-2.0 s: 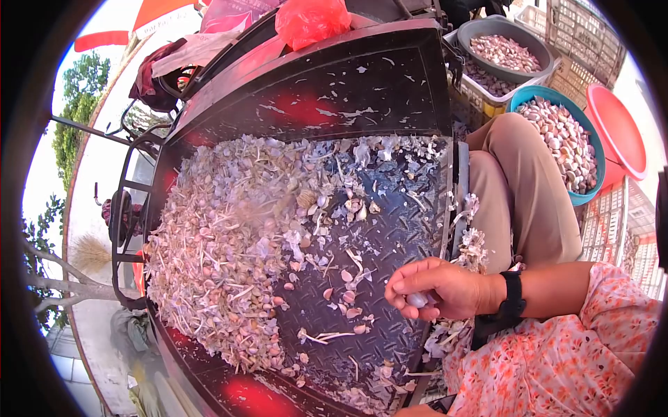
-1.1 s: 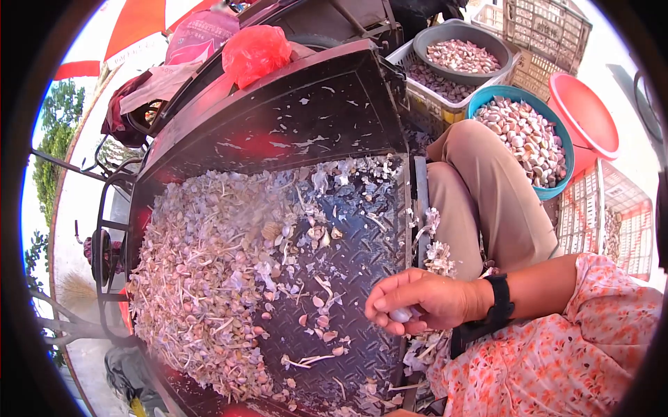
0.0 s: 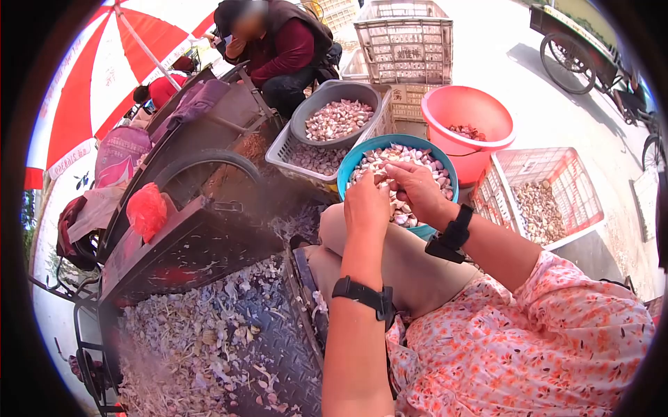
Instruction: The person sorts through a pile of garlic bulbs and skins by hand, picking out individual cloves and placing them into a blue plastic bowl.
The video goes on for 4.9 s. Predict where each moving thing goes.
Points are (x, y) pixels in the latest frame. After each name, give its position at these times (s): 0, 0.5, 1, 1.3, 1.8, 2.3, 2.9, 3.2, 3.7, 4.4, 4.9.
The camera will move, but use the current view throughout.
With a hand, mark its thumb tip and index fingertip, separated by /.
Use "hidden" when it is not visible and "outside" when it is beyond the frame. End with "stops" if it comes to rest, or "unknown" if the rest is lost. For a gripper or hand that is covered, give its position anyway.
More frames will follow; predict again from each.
handful of garlic cloves: (368, 259) (376, 236) (296, 362) (297, 387) (291, 405) (289, 397) (289, 394) (290, 398) (291, 401) (294, 396) (297, 398)
small pink garlic clove: (256, 400) (256, 400) (256, 400) (256, 400) (244, 408) (264, 400) hidden hidden hidden hidden hidden
left hand: (384, 190)/(376, 183) (289, 331)/(275, 318) outside (281, 410)/(277, 406) (255, 413)/(246, 408) (258, 404)/(254, 399) outside outside (260, 403)/(256, 400) outside outside
right hand: (392, 168)/(388, 173) (376, 212)/(348, 214) (277, 350)/(277, 361) (277, 384)/(279, 392) (272, 397)/(278, 409) (269, 388)/(270, 397) (274, 394)/(271, 393) (274, 397)/(270, 400) (270, 394)/(271, 405) (275, 390)/(276, 398) (278, 394)/(277, 403)

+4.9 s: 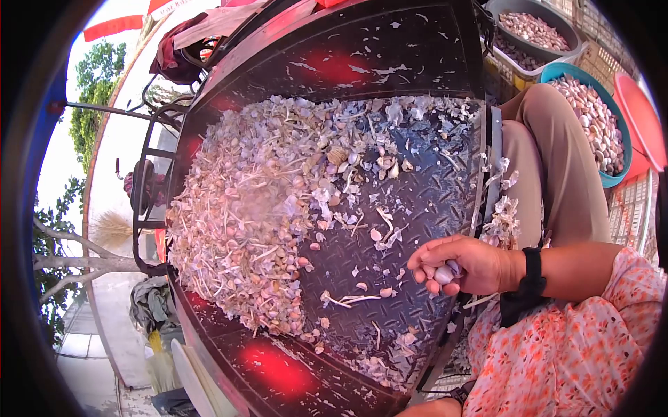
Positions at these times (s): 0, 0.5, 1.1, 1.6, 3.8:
handful of garlic cloves: (446, 272) (434, 278) (441, 313) hidden (455, 296)
garlic clove with stem: (387, 292) (400, 303) (421, 319) hidden hidden
left hand: outside (387, 301)/(384, 290) (406, 321)/(401, 315) (362, 292)/(361, 281) (446, 388)/(444, 379)
right hand: (424, 256)/(412, 267) (415, 260)/(406, 276) (414, 308)/(407, 318) outside (439, 271)/(420, 301)

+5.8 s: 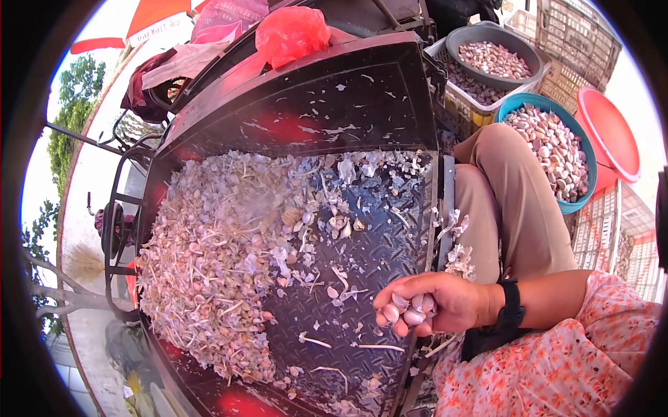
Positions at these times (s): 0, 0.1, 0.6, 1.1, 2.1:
handful of garlic cloves: (409, 309) (407, 306) (420, 290) (428, 283) (403, 319)
pale garlic clove with skin: (338, 222) (338, 222) (339, 242) (340, 264) hidden
left hand: outside/(450, 407) (411, 363)/(401, 346) (350, 234)/(347, 230) (338, 270)/(337, 258) outside
right hand: (396, 289)/(376, 305) (395, 284)/(377, 301) (409, 268)/(392, 283) (419, 260)/(403, 272) (391, 297)/(376, 311)

